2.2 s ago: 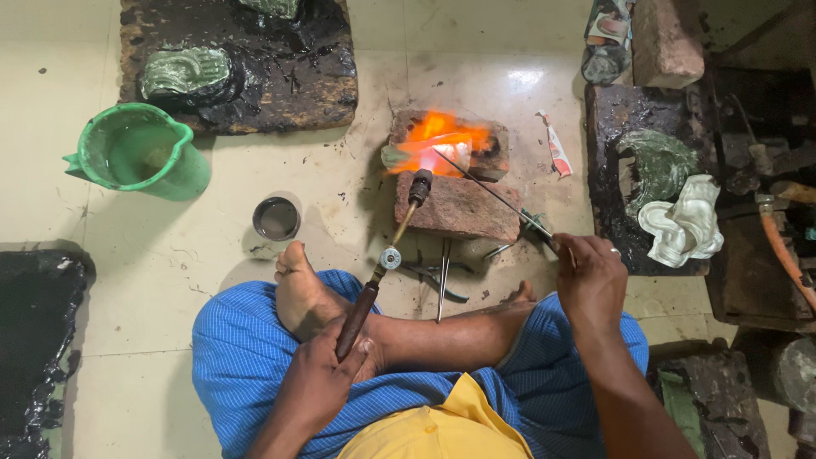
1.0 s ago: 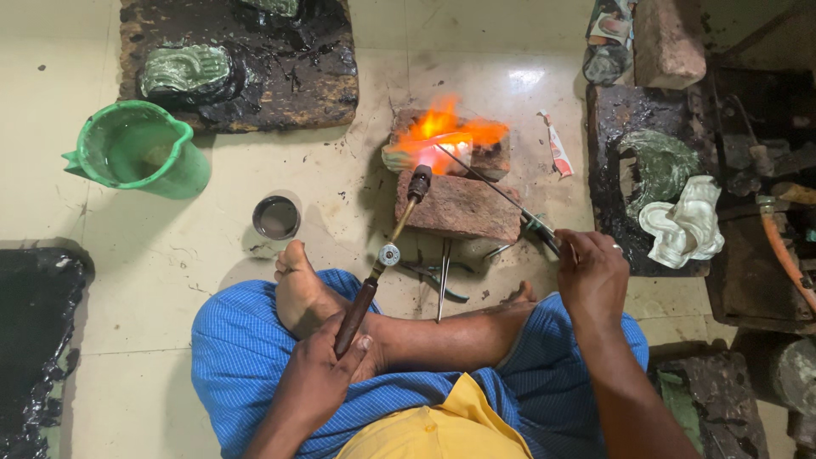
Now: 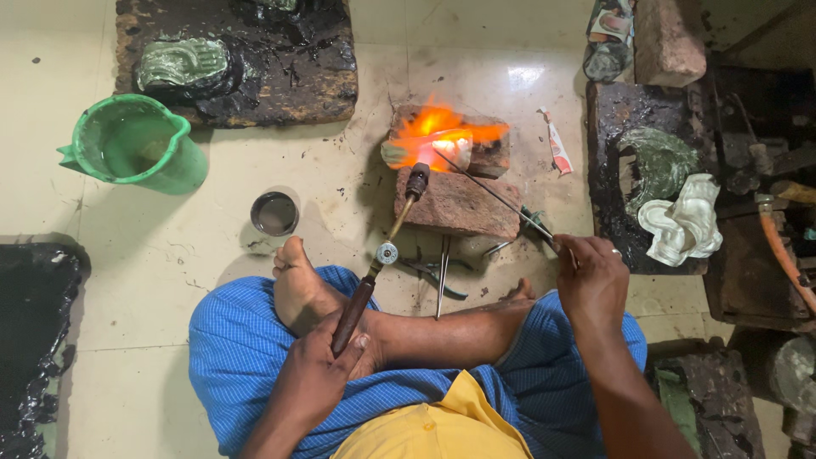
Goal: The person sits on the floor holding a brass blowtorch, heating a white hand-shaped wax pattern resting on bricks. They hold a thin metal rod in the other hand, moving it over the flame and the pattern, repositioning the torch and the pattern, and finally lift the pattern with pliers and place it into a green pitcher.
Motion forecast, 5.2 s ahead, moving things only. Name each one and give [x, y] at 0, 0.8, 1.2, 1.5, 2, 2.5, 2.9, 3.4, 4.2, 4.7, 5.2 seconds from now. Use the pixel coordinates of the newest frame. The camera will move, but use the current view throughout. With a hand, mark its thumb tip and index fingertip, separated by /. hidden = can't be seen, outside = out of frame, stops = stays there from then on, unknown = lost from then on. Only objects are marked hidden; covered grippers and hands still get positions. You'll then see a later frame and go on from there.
brass blowtorch with dark handle: [379, 261] [379, 263] [378, 263] [367, 265] [431, 293] [420, 306] [322, 285] [231, 268] [231, 262] stops
long thin metal rod: [497, 196] [497, 197] [500, 193] [507, 246] [556, 202] stops
long metal tweezers: [441, 277] [441, 277] [441, 277] [441, 277] [441, 277] [441, 277] [441, 277] [441, 277] [441, 277] [568, 231] [573, 227]
left hand: [364, 337]/[350, 326] [364, 338]/[352, 326] [363, 338]/[351, 326] [356, 343]/[347, 330] [391, 390]/[384, 331] [380, 404]/[375, 372] [294, 356]/[290, 331] [236, 344]/[233, 339] stops
right hand: [565, 247]/[560, 237] [566, 249]/[561, 238] [566, 247]/[566, 241] [567, 311]/[565, 298] [432, 375]/[431, 339] [398, 328]/[392, 311] [392, 318]/[405, 263] [550, 306]/[554, 309] [434, 278]/[453, 260] [578, 270]/[571, 255] [528, 226]/[518, 198]

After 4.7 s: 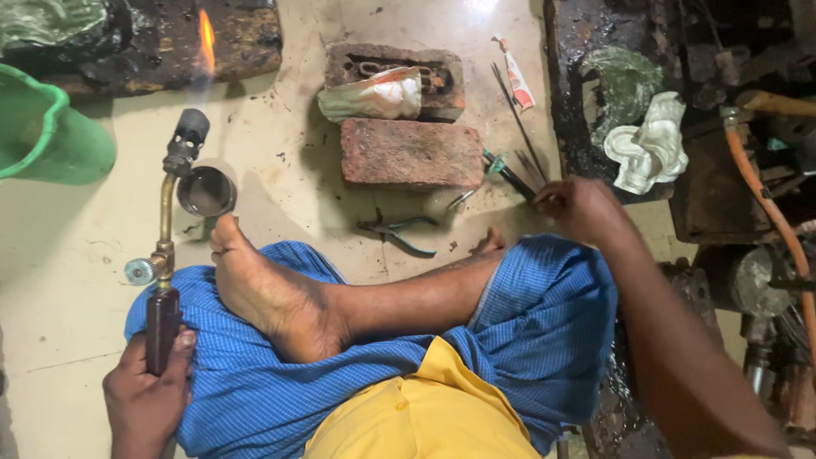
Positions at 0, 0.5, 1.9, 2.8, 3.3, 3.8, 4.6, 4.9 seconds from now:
brass blowtorch with dark handle: [165, 252] [171, 250] [178, 254] [186, 254] stops
white hand-shaped pattern: [372, 97] [372, 97] [372, 97] [372, 97] [372, 97] [375, 96] [313, 43] [405, 108]
teal-handled pliers: [394, 233] [394, 233] [394, 233] [404, 222] [460, 96] [454, 94] [429, 23] [446, 199]
long metal tweezers: [534, 175] [552, 166] stops
black lighter with green collar: [513, 179] [493, 168] [524, 169] [530, 179] stops
right hand: [547, 214]/[539, 198] [493, 173]/[481, 144] [518, 187]/[532, 186] [417, 240]/[418, 224] [474, 110]/[491, 105] [463, 104]/[475, 98] [456, 33]/[471, 45] [467, 193]/[458, 206]

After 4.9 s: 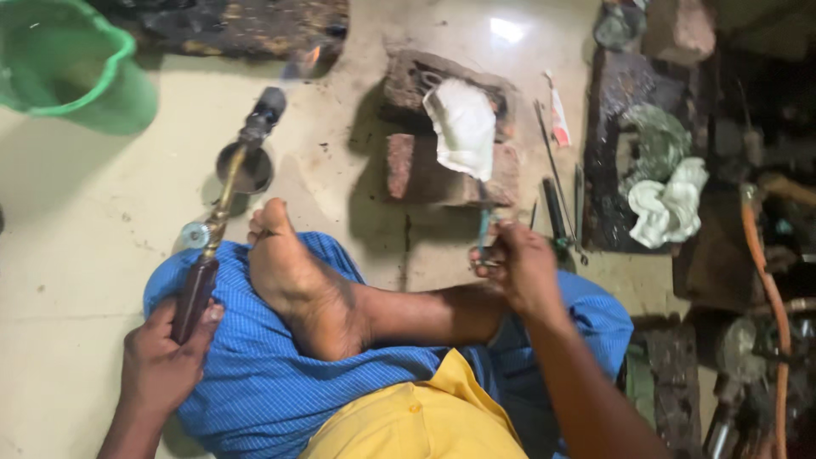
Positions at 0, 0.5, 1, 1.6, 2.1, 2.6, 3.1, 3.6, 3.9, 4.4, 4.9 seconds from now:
white hand-shaped pattern: [462, 128] [454, 138] [445, 139] [449, 141] [435, 149] [428, 151] stops
teal-handled pliers: [486, 223] [459, 220] [460, 217] [466, 218] [459, 223] [444, 228] [434, 232] [443, 232] stops
right hand: [506, 221]/[494, 231] [482, 231]/[464, 235] [467, 229]/[456, 232] [475, 237]/[467, 230] [486, 238]/[461, 236] [465, 245]/[446, 246] [451, 249]/[438, 251] [447, 249]/[446, 252] stops

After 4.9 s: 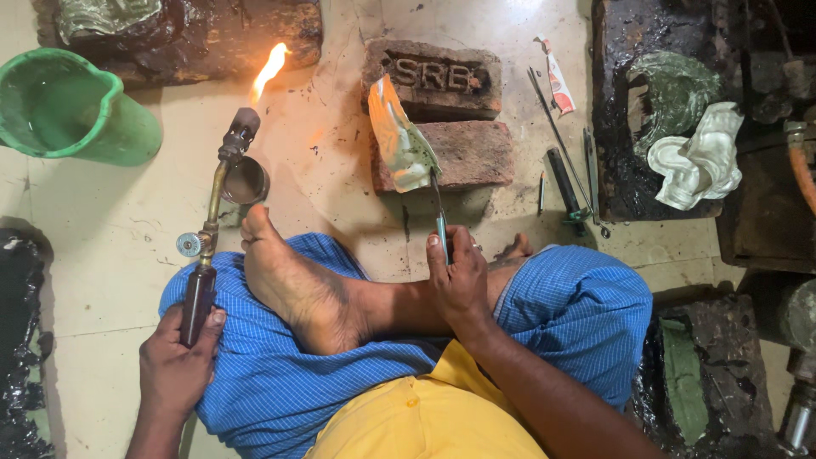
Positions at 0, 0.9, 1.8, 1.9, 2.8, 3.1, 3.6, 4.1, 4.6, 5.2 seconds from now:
brass blowtorch with dark handle: [209, 233] [210, 235] [217, 236] [218, 236] [222, 232] [220, 234] [220, 235] [222, 233] stops
white hand-shaped pattern: [400, 136] [378, 160] [504, 137] [513, 147] [418, 149] [418, 152] [419, 153] [420, 150] [502, 125] [523, 97]
teal-handled pliers: [441, 221] [471, 187] [624, 177] [636, 185] [500, 195] [488, 205] [489, 203] [489, 201] [546, 199] [539, 189]
left hand: [223, 313]/[215, 321] [223, 314]/[217, 319] [228, 317]/[220, 307] [228, 317]/[218, 304] [227, 312]/[216, 316] [226, 314]/[216, 317] [225, 313]/[217, 317] [227, 312]/[219, 315] [226, 310]/[217, 316] [231, 309]/[224, 312]
right hand: [433, 238]/[440, 237] [487, 218]/[482, 204] [649, 151]/[633, 145] [660, 159]/[647, 154] [514, 212]/[496, 216] [504, 212]/[488, 226] [508, 204]/[493, 222] [508, 196]/[503, 219] [526, 211]/[523, 208] [535, 201]/[531, 207]

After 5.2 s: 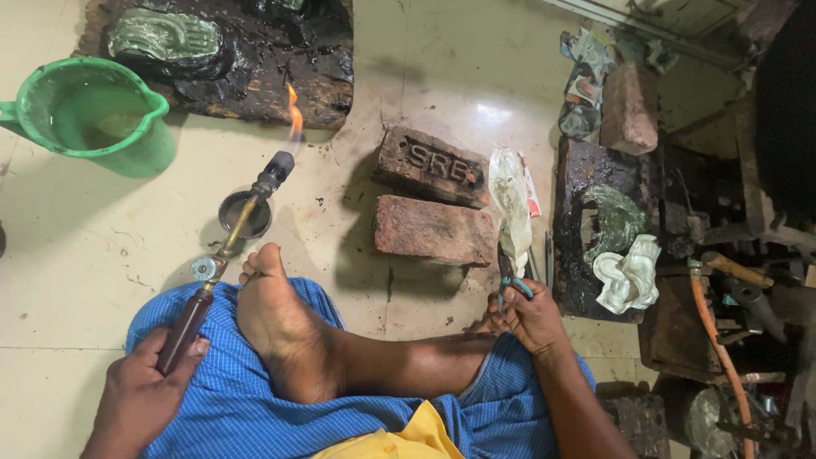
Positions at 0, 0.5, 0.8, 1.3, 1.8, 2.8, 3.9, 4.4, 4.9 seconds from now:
white hand-shaped pattern: [510, 204] [516, 214] [509, 216] [492, 216] [518, 220] [533, 210] [454, 221] stops
teal-handled pliers: [513, 280] [526, 283] [526, 284] [539, 280] [554, 285] [553, 284] [519, 241] [500, 285] [473, 271]
right hand: [508, 290]/[504, 294] [504, 289]/[500, 287] [501, 291]/[498, 286] [522, 276]/[520, 274] [532, 275]/[529, 277] [533, 273]/[531, 271] [526, 237]/[517, 246] [514, 291]/[502, 304] [481, 280]/[472, 289]

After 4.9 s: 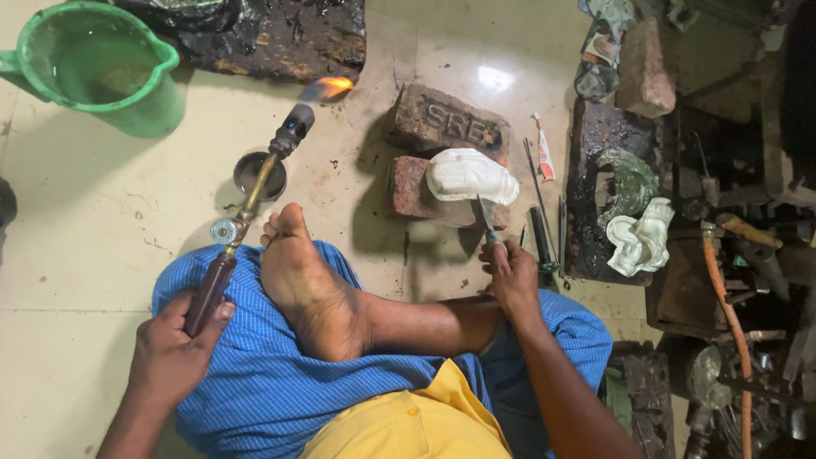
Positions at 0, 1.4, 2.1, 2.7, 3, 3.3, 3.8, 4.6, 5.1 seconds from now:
brass blowtorch with dark handle: [240, 226] [234, 224] [234, 226] [235, 226] [232, 226] [228, 222] [413, 249] [410, 261] [408, 266]
white hand-shaped pattern: [472, 177] [540, 187] [450, 171] [470, 135] [462, 143] stops
teal-handled pliers: [490, 233] [537, 244] [526, 194] [503, 174] [487, 209] [504, 245] [443, 252] [470, 262] [470, 262]
left hand: [229, 307]/[218, 308] [228, 308]/[218, 312] [226, 307]/[216, 307] [226, 306]/[216, 305] [226, 310]/[218, 311] [229, 313]/[228, 309] [396, 322]/[377, 308] [369, 344]/[350, 316] [373, 346]/[351, 324]
right hand: [498, 241]/[487, 251] [559, 240]/[545, 260] [515, 191]/[524, 191] [505, 170]/[497, 187] [493, 205]/[495, 215] [503, 256]/[511, 264] [447, 263]/[462, 250] [396, 266]/[403, 253] [395, 275]/[397, 261]

